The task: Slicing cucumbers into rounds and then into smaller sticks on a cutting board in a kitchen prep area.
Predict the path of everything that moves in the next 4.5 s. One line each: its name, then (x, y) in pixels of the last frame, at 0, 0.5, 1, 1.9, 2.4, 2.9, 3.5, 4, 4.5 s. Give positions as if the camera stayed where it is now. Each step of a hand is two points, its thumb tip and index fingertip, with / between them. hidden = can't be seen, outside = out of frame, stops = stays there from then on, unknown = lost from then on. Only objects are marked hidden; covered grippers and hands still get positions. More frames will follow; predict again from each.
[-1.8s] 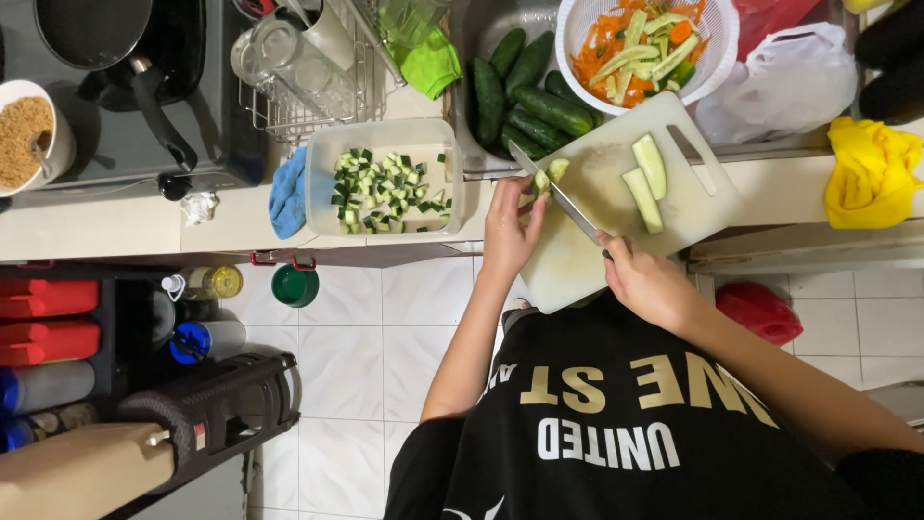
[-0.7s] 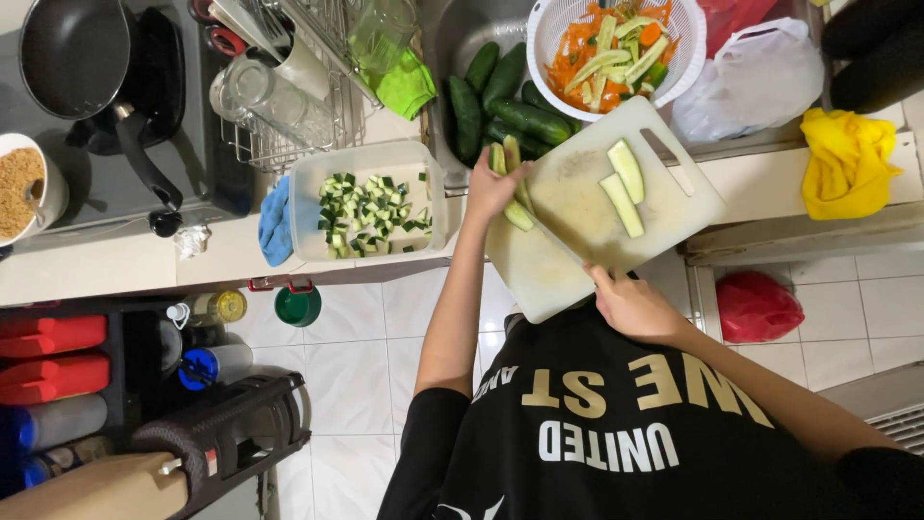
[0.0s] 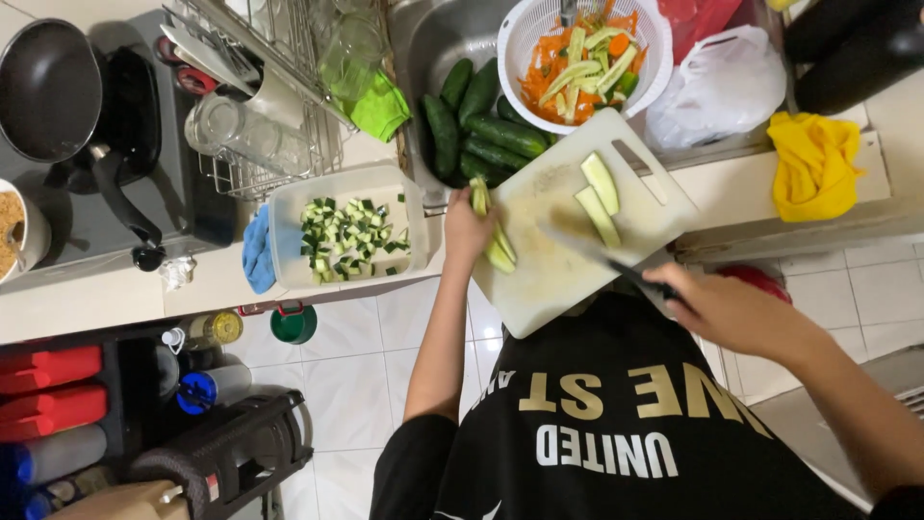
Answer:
kitchen knife with black handle: (612, 264) (600, 137) (627, 202) (677, 158) (685, 154) (692, 141) (688, 136) (688, 141) (673, 130)
thick cucumber spear: (497, 251) (501, 246) (557, 113) (637, 68) (677, 59) (671, 67) (676, 56) (678, 60) (673, 71)
thin tapered cucumber spear: (485, 211) (503, 230) stops
left hand: (493, 208)/(473, 190) (456, 206)/(480, 216) (490, 85)/(514, 61) (531, 63)/(553, 34) (563, 62)/(585, 37) (563, 71)/(585, 45) (557, 63)/(578, 42) (555, 68)/(577, 48) (562, 76)/(582, 56)
right hand: (675, 309)/(650, 280) (648, 183)/(643, 157) (650, 216)/(669, 177) (710, 166)/(725, 126) (716, 162)/(729, 123) (723, 154)/(739, 116) (720, 150)/(734, 112) (723, 153)/(733, 115) (703, 146)/(718, 112)

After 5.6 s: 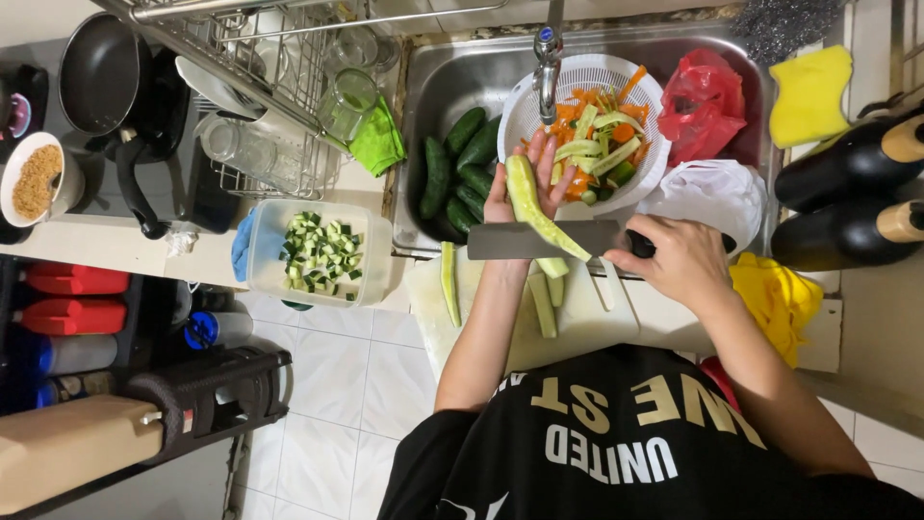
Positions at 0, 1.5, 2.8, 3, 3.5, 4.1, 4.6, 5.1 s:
kitchen knife with black handle: (583, 238) (588, 205) (595, 177) (614, 166) (612, 143) (581, 196) (585, 160) (563, 174)
thick cucumber spear: (534, 220) (559, 237) (571, 206) (558, 197) (524, 207) (537, 221) (519, 220) (478, 240)
left hand: (502, 163)/(517, 150) (517, 175)/(536, 158) (565, 222)/(550, 166) (549, 209)/(539, 157) (528, 195)/(521, 164) (541, 198)/(539, 175) (527, 204)/(522, 180) (493, 215)/(490, 192)
right hand: (606, 261)/(636, 234) (607, 228)/(635, 216) (613, 197)/(631, 194) (614, 178)/(631, 181) (630, 185)/(633, 163) (603, 232)/(600, 213) (606, 193)/(602, 180) (591, 206)/(587, 195)

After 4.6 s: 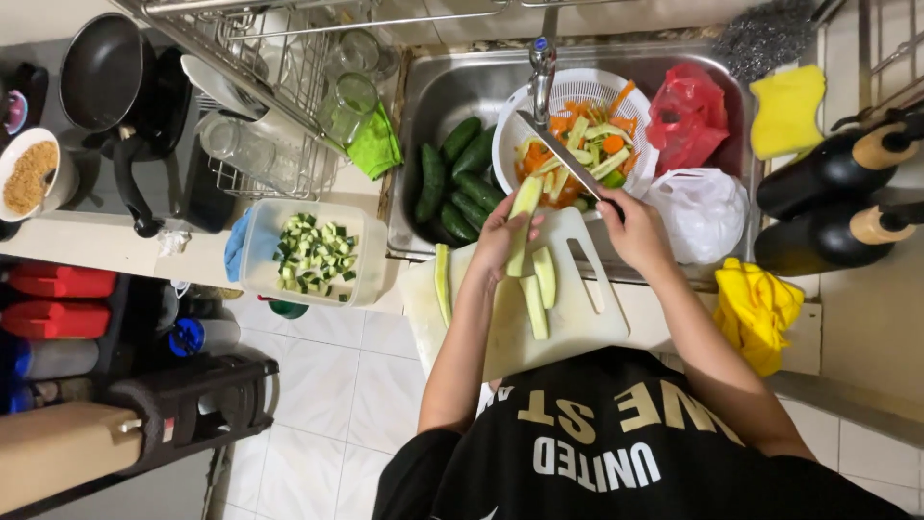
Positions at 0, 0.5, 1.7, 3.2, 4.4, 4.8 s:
kitchen knife with black handle: (580, 173) (559, 186) (559, 189) (543, 274) (550, 247) (552, 249)
thick cucumber spear: (521, 224) (485, 241) (496, 300) stops
thin tapered cucumber spear: (442, 283) (442, 283) (453, 249) (498, 218) (507, 239) (503, 238)
left hand: (524, 215)/(520, 192) (491, 225)/(488, 202) (442, 236)/(471, 227) (484, 190)/(494, 161) (487, 201)/(497, 173) (479, 200)/(486, 173)
right hand: (600, 205)/(597, 193) (586, 218)/(582, 207) (596, 227)/(590, 215) (566, 293)/(581, 264) (572, 269)/(588, 241) (574, 270)/(587, 248)

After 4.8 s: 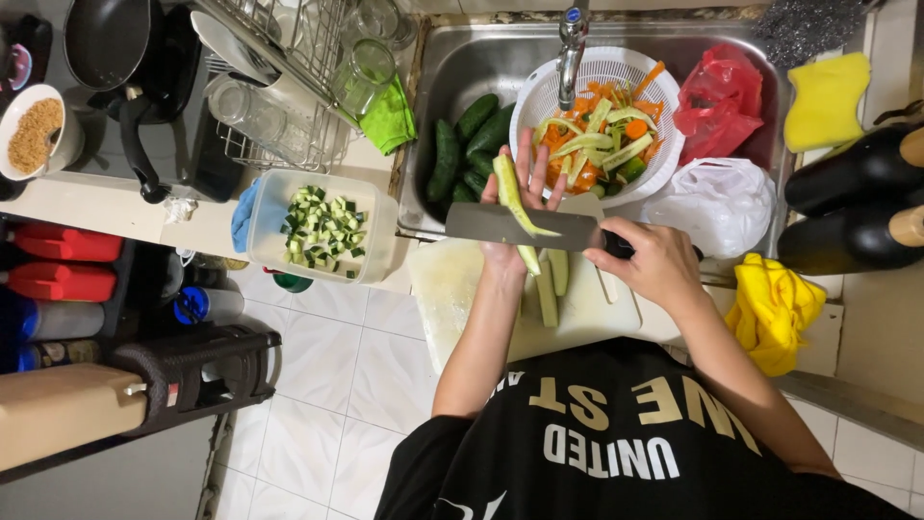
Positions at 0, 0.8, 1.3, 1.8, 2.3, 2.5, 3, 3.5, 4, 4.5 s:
kitchen knife with black handle: (566, 231) (568, 219) (578, 220) (592, 203) (600, 205) (600, 196) (611, 160) (620, 146) (598, 217) (592, 211)
thin tapered cucumber spear: (517, 217) (526, 224) (534, 215) (546, 218) (542, 214) (552, 208) (552, 201) (541, 200) (564, 189) (562, 185)
left hand: (494, 176)/(503, 147) (499, 177)/(513, 148) (510, 168)/(527, 138) (525, 170)/(545, 144) (542, 220)/(537, 189) (560, 218)/(551, 175) (560, 217)/(562, 155) (544, 207)/(544, 171) (561, 215)/(534, 215) (551, 227)/(543, 224)
right hand: (588, 254)/(603, 232) (591, 245)/(608, 219) (601, 245)/(617, 219) (614, 231)/(632, 208) (625, 230)/(644, 213) (623, 223)/(641, 208) (626, 185)/(637, 187) (646, 178)/(631, 201) (627, 241)/(633, 231) (615, 237)/(633, 215)

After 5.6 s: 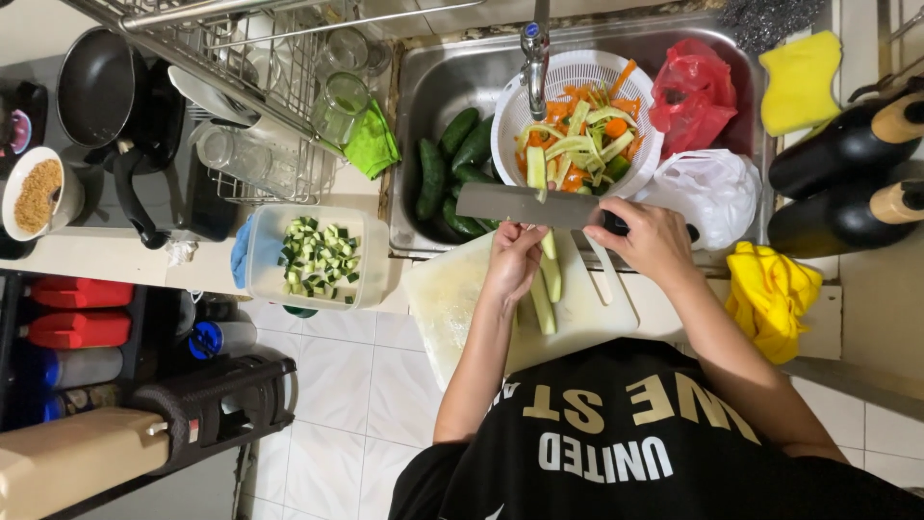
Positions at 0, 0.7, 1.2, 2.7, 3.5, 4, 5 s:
kitchen knife with black handle: (569, 211) (562, 194) (555, 210) (591, 174) (579, 177) (604, 194) (548, 291)
thin tapered cucumber spear: (540, 201) (527, 202) (528, 202) (514, 227) (531, 219) (522, 230) (446, 297)
left hand: (552, 219)/(545, 208) (522, 208)/(521, 192) (526, 215)/(529, 204) (513, 212)/(514, 204) (529, 210)/(533, 199) (520, 213)/(524, 200) (441, 284)/(439, 280)
right hand: (587, 233)/(602, 209) (584, 219)/(597, 200) (573, 228)/(591, 204) (593, 189)/(603, 183) (598, 207)/(603, 194) (608, 210)/(606, 198) (549, 335)/(553, 312)

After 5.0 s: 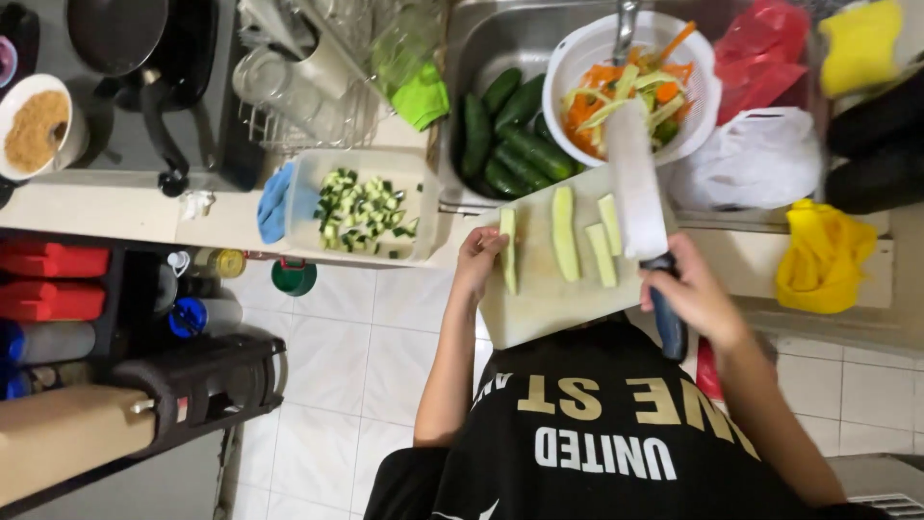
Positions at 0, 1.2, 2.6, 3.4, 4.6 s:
kitchen knife with black handle: (645, 231) (492, 283) (519, 312) (527, 309) (625, 325)
thin tapered cucumber spear: (508, 250) (512, 273) (514, 266) (515, 264) (545, 279)
left hand: (504, 236)/(500, 233) (497, 271)/(492, 247) (500, 274)/(486, 247) (511, 288)/(490, 247) (572, 226)/(553, 176)
right hand: (646, 275)/(650, 252) (504, 330)/(501, 287) (541, 364)/(540, 334) (556, 367)/(547, 329) (632, 371)/(640, 318)

